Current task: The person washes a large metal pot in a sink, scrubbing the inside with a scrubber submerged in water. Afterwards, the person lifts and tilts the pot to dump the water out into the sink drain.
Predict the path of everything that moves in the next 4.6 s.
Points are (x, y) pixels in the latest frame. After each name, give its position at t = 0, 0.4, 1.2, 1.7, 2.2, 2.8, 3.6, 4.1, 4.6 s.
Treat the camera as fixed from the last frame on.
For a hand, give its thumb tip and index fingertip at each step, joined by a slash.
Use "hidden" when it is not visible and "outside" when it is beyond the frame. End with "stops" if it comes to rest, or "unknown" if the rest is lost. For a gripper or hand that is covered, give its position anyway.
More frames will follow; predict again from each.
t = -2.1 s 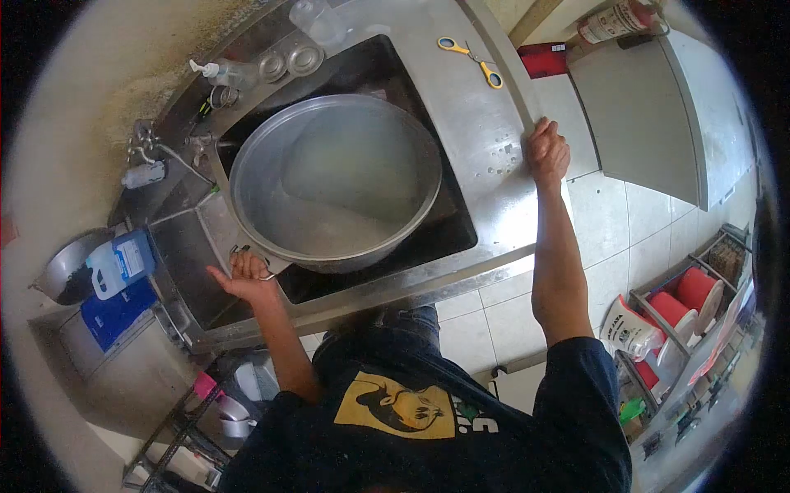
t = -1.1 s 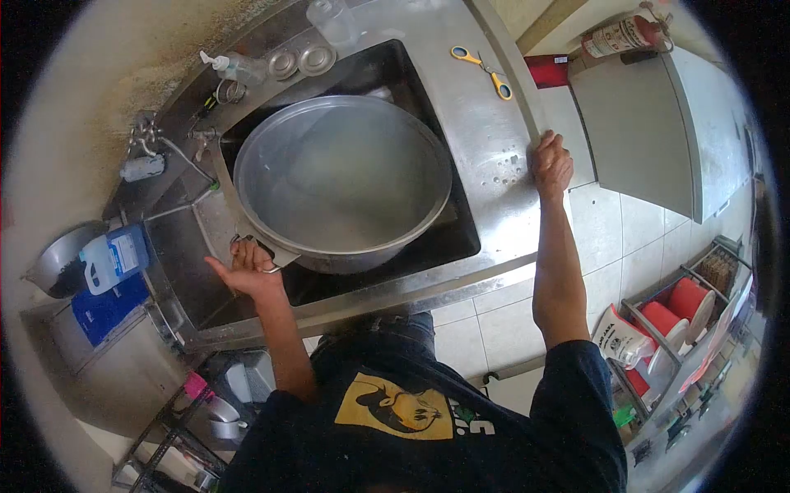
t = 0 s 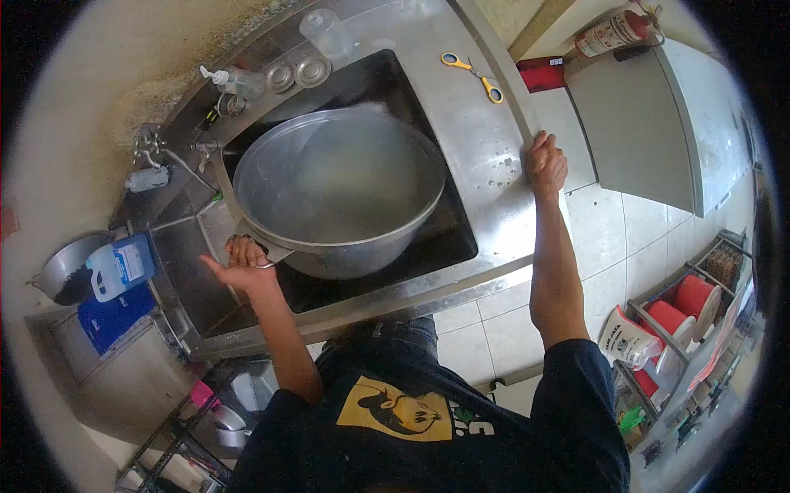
large metal pot: (338, 186) (341, 184) (343, 187) (343, 187) (339, 182) (310, 163) (301, 163) (304, 163) (309, 160)
left hand: (200, 256)/(229, 249) (193, 242)/(224, 240) (194, 244)/(224, 239) (194, 244)/(225, 242) (194, 244)/(223, 239) (194, 247)/(221, 233) (192, 252)/(220, 231) (191, 248)/(220, 233) (190, 241)/(219, 228)
right hand: (542, 134)/(546, 147) (543, 134)/(547, 146) (544, 135)/(547, 147) (542, 134)/(546, 147) (541, 134)/(546, 144) (366, 171)/(369, 176) (316, 212)/(317, 208) (343, 178)/(344, 183) (264, 165)/(261, 172)

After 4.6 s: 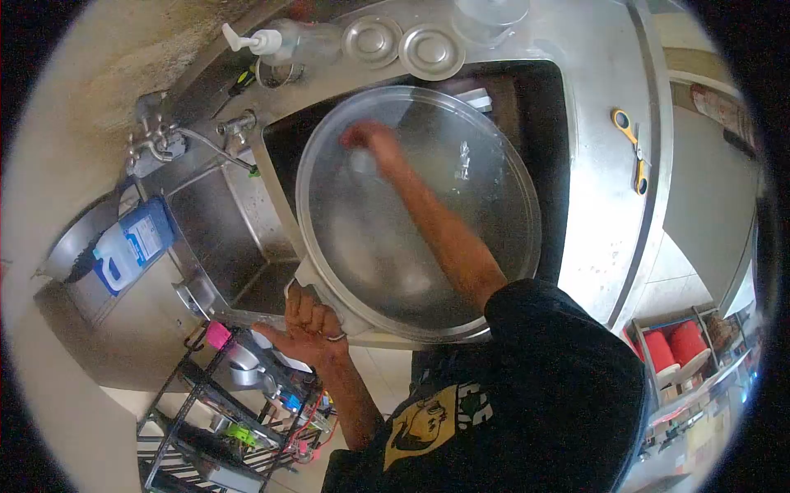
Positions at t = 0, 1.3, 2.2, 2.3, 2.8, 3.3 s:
large metal pot: (417, 213) (426, 215) (427, 228) (427, 229) (424, 219) (427, 208)
left hand: (251, 327)/(291, 311) (251, 321)/(293, 310) (251, 321)/(296, 309) (250, 321)/(295, 309) (250, 326)/(295, 307) (246, 325)/(301, 298)
right hand: (329, 163)/(323, 170) (324, 200)/(322, 199) (412, 227)/(410, 225) (395, 255)/(394, 259) (501, 138)/(504, 132) (484, 128)/(487, 131)

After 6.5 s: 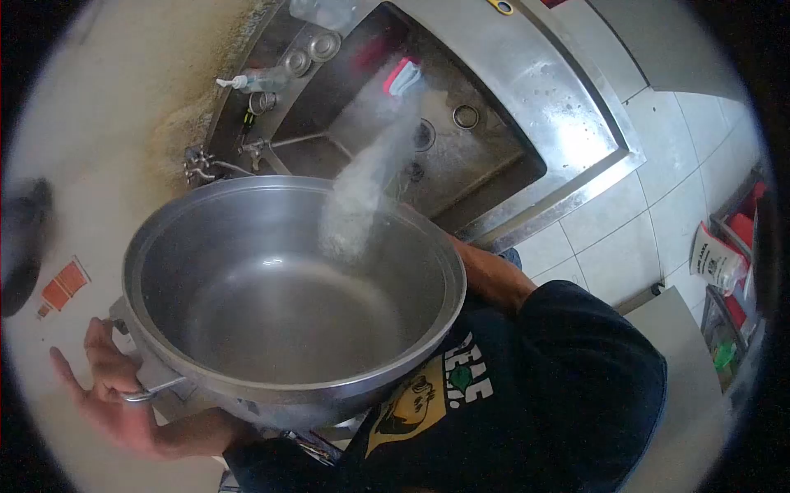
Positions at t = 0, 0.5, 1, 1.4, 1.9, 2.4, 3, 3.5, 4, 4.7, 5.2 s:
large metal pot: (293, 296) (289, 275) (291, 292) (255, 340) (284, 329) (294, 327) (305, 332) (306, 328) (327, 313) stops
metal sink strainer basket: (465, 117) (465, 117) (465, 117) (465, 117) (465, 117) (465, 117) (465, 117) (465, 117) (465, 117) (439, 120) (284, 58)
left hand: (62, 346)/(82, 338) (33, 277)/(69, 229) (91, 383)/(112, 376) (164, 422)/(177, 423) (186, 435)/(200, 437) (190, 438)/(204, 443) (214, 441)/(228, 443) (254, 424)/(263, 427) (282, 413)/(288, 411) (284, 407)/(293, 413) (285, 405)/(293, 408)

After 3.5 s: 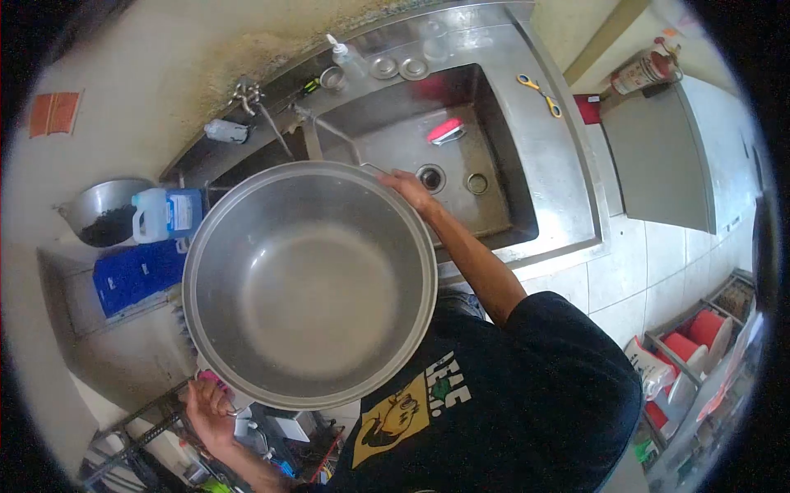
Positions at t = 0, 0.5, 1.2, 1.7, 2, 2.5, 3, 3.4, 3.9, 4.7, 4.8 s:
large metal pot: (310, 285) (304, 293) (305, 298) (305, 298) (307, 310) (302, 312) (308, 310) (311, 307) (306, 294) (310, 317) (308, 309)
metal sink strainer basket: (475, 184) (475, 184) (452, 176) (379, 57) stops
pink and white scrub brush: (446, 132) (446, 132) (446, 132) (446, 132) (443, 129) (446, 150) (446, 182) (417, 164) (258, 62) (272, 67) (272, 67)
left hand: (188, 379)/(198, 388) (214, 383)/(222, 384) (214, 379)/(222, 389) (217, 377)/(227, 382) (224, 383)/(234, 381) (226, 376)/(238, 374) (234, 385)/(244, 386) (235, 394)/(247, 389) (238, 390)/(248, 391) (236, 384)/(246, 378) (237, 376)/(248, 368)
right hand: (382, 177)/(384, 187) (447, 187)/(454, 179) (452, 171)/(453, 174) (382, 65)/(378, 58) (434, 127)/(439, 115) (453, 146)/(455, 133) (446, 173)/(451, 180) (418, 168)/(425, 162) (267, 62)/(267, 50) (426, 192)/(426, 180) (427, 203)/(427, 192)

